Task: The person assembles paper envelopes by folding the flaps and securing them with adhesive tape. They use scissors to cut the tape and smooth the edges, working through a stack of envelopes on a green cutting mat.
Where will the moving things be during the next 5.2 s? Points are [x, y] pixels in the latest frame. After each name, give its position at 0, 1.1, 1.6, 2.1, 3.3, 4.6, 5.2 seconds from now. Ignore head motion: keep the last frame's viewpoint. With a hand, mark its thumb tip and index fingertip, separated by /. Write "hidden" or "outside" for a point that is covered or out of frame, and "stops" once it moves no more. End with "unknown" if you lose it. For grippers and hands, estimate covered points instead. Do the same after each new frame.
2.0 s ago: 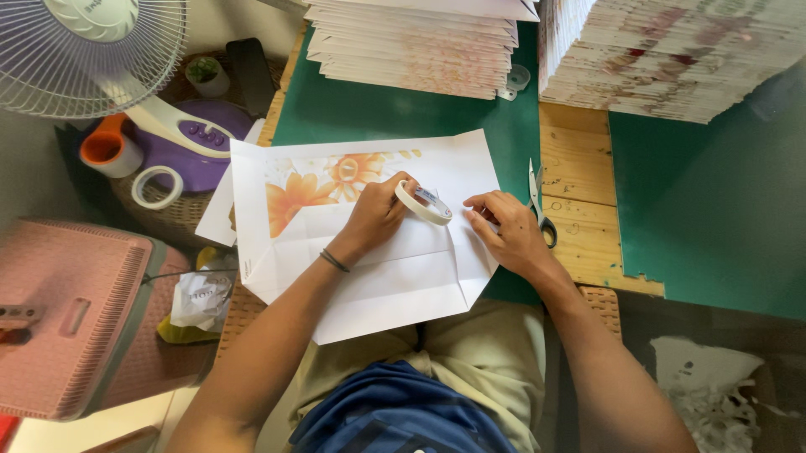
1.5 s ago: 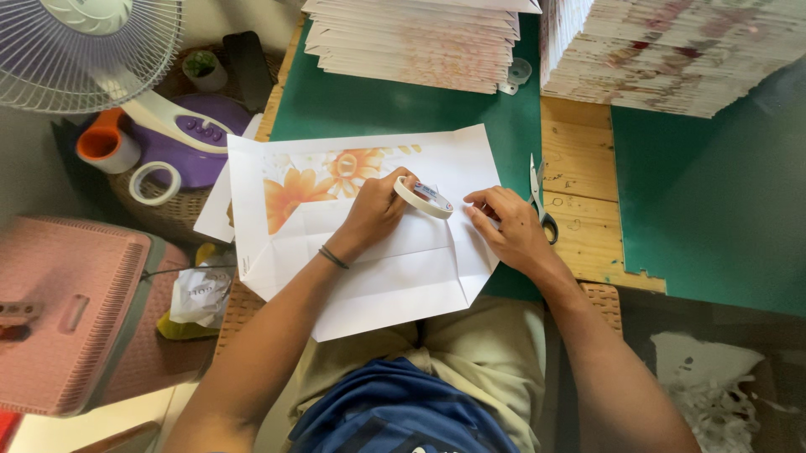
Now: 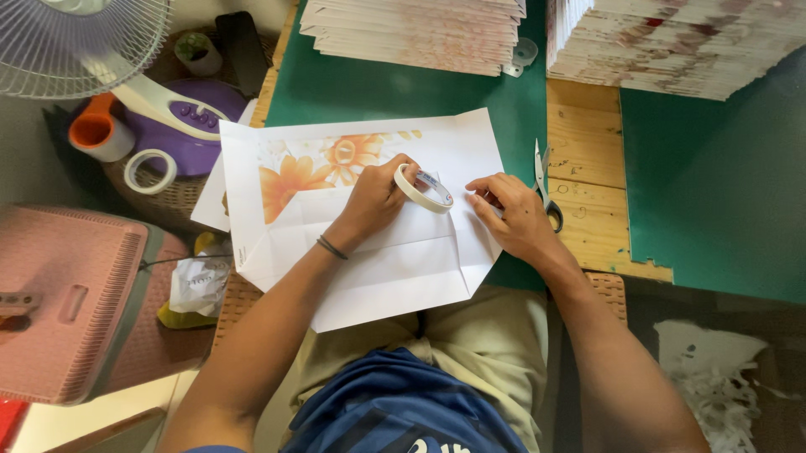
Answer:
thin white tape roll: [423, 189] [423, 188] [424, 188] [424, 189] [423, 190] [426, 189] [427, 165]
black-handled scissors: [544, 193] [544, 193] [544, 193] [544, 193] [544, 193] [544, 193] [535, 175]
right hand: [473, 197]/[472, 191] [472, 197]/[471, 190] [473, 197]/[471, 190] [472, 197]/[471, 191] [471, 196]/[470, 190] [472, 194]/[471, 180] [522, 201]/[535, 187]

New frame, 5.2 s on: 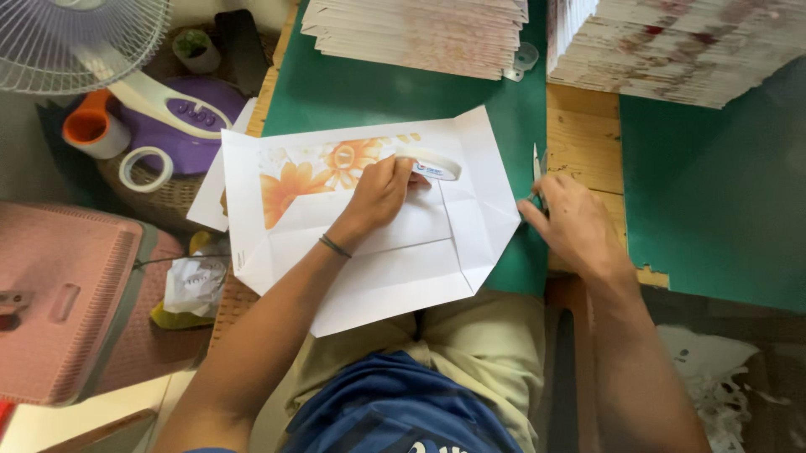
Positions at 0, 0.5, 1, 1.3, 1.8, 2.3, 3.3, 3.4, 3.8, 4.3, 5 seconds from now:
orange-flower paper envelope: [365, 218] [366, 217] [367, 219] [365, 218] [360, 221] [361, 208] [376, 151] [376, 151] [384, 149] [384, 156] [376, 152]
thin white tape roll: [429, 165] [447, 162] [446, 167] [441, 211] [432, 252] [460, 231] [435, 212] [428, 237] [456, 259] [481, 259] [483, 275]
black-handled scissors: [538, 176] [535, 205] [499, 259] [472, 224] [526, 187] [539, 195] stops
left hand: [408, 156]/[421, 172] [427, 154]/[433, 174] [427, 161]/[432, 171] [436, 193]/[435, 185] [436, 234]/[437, 226] [357, 296]/[395, 258] [344, 196]/[345, 206] [315, 209]/[310, 209] [307, 225]/[301, 219] [306, 231]/[281, 220] [450, 260]/[448, 236]
right hand: [523, 202]/[537, 189] [543, 231]/[559, 204] [526, 292]/[516, 250] [478, 249]/[492, 221] [513, 222]/[519, 201] [515, 220]/[499, 232] [453, 216]/[454, 188] [445, 220]/[441, 202] [445, 235]/[434, 233] [467, 235]/[456, 235] [472, 255]/[467, 236]

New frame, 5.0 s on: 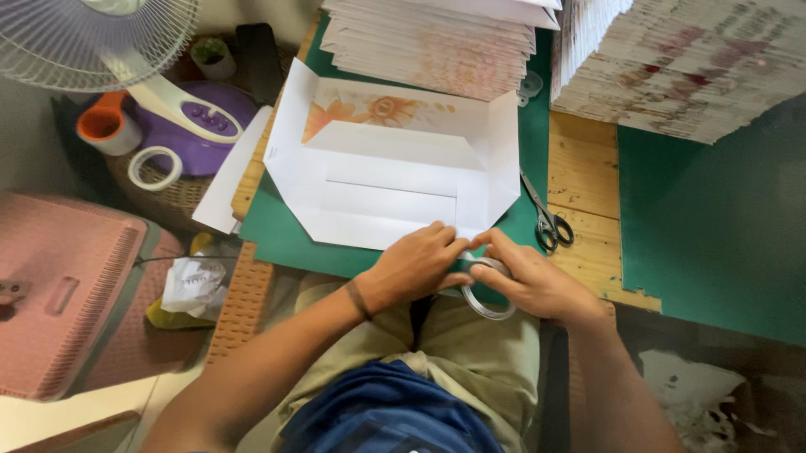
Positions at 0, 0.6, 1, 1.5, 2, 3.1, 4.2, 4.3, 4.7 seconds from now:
orange-flower paper envelope: [393, 165] [396, 167] [394, 163] [389, 159] [386, 162] [412, 187] [398, 165] stops
thin white tape roll: [490, 288] [483, 226] [483, 228] [475, 256] [535, 178] [552, 167] stops
black-handled scissors: [544, 216] [567, 224] [543, 213] [558, 201] hidden [559, 216] stops
left hand: [456, 274]/[455, 250] [468, 218]/[449, 245] [470, 220]/[456, 235] [463, 235]/[458, 237] [406, 200]/[386, 156] [361, 219]/[339, 183] [345, 180]/[336, 150] stops
right hand: [479, 269]/[475, 251] [578, 248]/[576, 229] [568, 218]/[542, 200] [563, 224]/[574, 206] [515, 209]/[520, 213] [357, 155]/[367, 143] [322, 238]/[326, 233] [322, 238]/[326, 231] [335, 238]/[330, 236]

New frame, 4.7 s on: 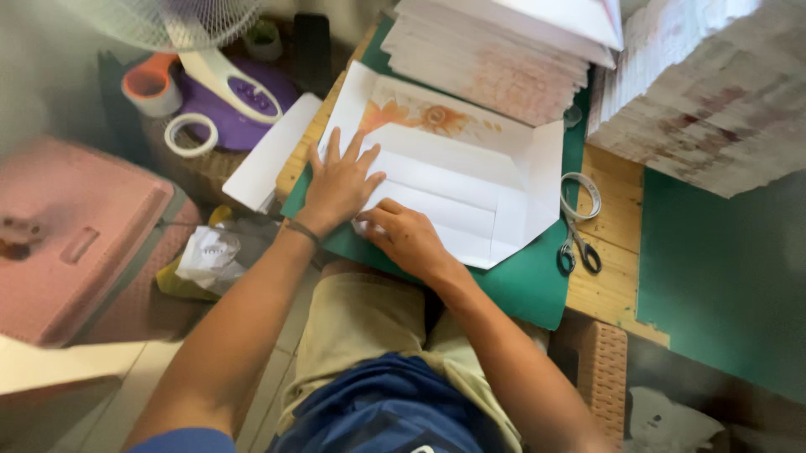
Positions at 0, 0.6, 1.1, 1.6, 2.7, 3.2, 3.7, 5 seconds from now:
orange-flower paper envelope: [440, 172] [445, 167] [445, 167] [445, 167] [445, 167] [444, 160] [444, 158] [458, 143]
white card insert strip: [271, 152] [271, 152] [279, 156] [408, 157] [434, 191] [445, 190] [438, 193] [431, 177]
left hand: [381, 178]/[375, 149] [312, 119]/[284, 92] [253, 211]/[243, 195] [402, 222]/[405, 214] [351, 184]/[356, 165] [445, 223]/[436, 200] [442, 217]/[424, 203] [383, 188]/[356, 172]
right hand: [369, 231]/[364, 228] [537, 266]/[542, 251] [611, 278]/[632, 255] [449, 242]/[459, 172] [513, 229]/[518, 215] [509, 217]/[506, 199] [500, 225]/[480, 208] [493, 245]/[511, 210]

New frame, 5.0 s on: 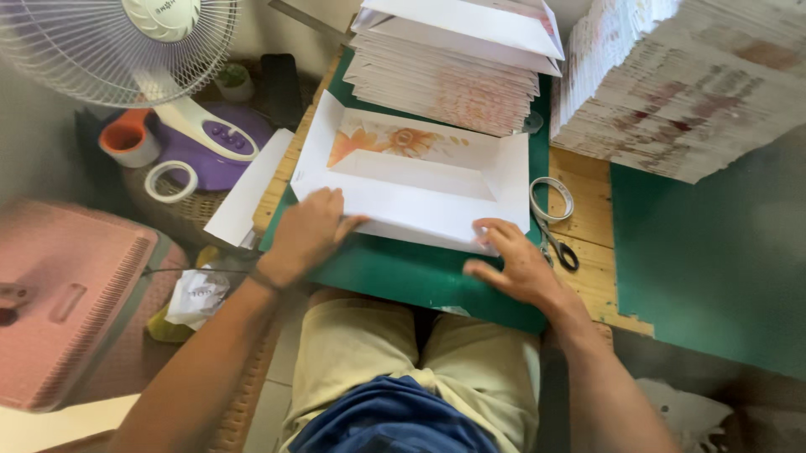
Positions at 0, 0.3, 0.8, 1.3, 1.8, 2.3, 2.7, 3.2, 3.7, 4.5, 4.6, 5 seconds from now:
orange-flower paper envelope: [411, 176] [408, 195] [409, 185] [422, 230] [663, 288] outside outside outside hidden hidden hidden hidden
thin white tape roll: [550, 199] [550, 199] [550, 199] [550, 199] [550, 199] [550, 199] [550, 199] [550, 199] [553, 202] [488, 277] [498, 282] [507, 276]
pink-flower paper envelope: [461, 23] [461, 23] [461, 23] [461, 23] [461, 23] [451, 39] [411, 190] [419, 227] [409, 243] [406, 266] stops
left hand: [361, 222]/[335, 210] [395, 223]/[362, 175] [378, 220]/[356, 177] [395, 261]/[374, 225] [369, 221]/[356, 179] [375, 236]/[368, 206] [395, 242]/[391, 202] [343, 280]/[336, 213] [341, 258]/[350, 217] [363, 253]/[361, 253] [344, 238]/[338, 236] [347, 233]/[342, 232]
right hand: [470, 261]/[484, 225] [427, 224]/[441, 203] [443, 242]/[459, 198] [413, 271]/[427, 251] [629, 265]/[652, 245] [426, 110]/[445, 76] [405, 303]/[393, 265] [474, 293]/[491, 249] [552, 220]/[551, 220] [501, 266]/[493, 255] [499, 263]/[490, 258] [502, 253]/[492, 254]

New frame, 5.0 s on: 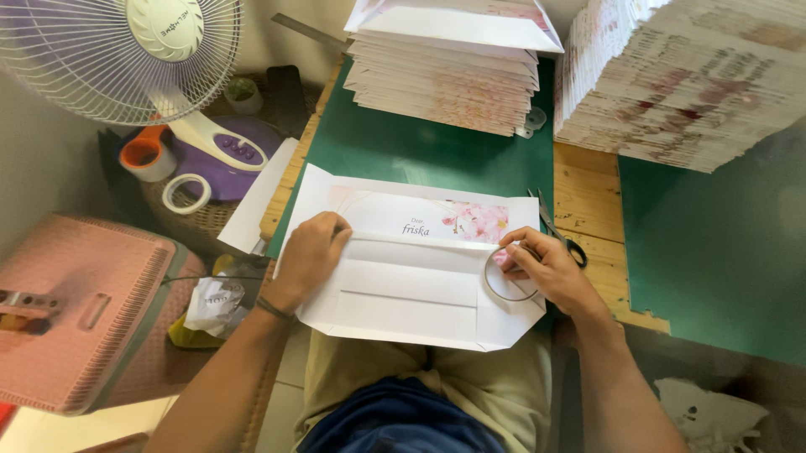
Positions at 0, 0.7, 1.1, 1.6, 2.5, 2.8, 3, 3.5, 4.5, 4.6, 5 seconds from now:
thin white tape roll: [513, 274] [541, 283] [508, 273] [447, 223] [438, 236] [434, 272] [430, 274] [446, 283] [477, 259] stops
black-handled scissors: [558, 237] [558, 237] [558, 237] [551, 246] [483, 281] [478, 272] [529, 245] [533, 251] stops
pink-flower paper envelope: [413, 262] [415, 263] [401, 268] [364, 267] [364, 267] [363, 269] [364, 269] [368, 262] [396, 202] stops
left hand: [349, 232]/[345, 231] [370, 218]/[373, 213] [481, 264]/[492, 246] [427, 216]/[433, 227] [428, 233]/[426, 233] [432, 259]/[434, 250] [430, 261]/[432, 253] [413, 320]/[428, 287] [430, 296]/[425, 238] [431, 297]/[425, 240] [421, 271]/[416, 268]
right hand: [509, 248]/[499, 249] [523, 263]/[507, 253] [518, 261]/[512, 245] [550, 269]/[561, 243] [483, 316]/[501, 286] [487, 286]/[498, 270] [533, 264]/[540, 254] [467, 307]/[462, 299] [480, 257]/[479, 257] stops

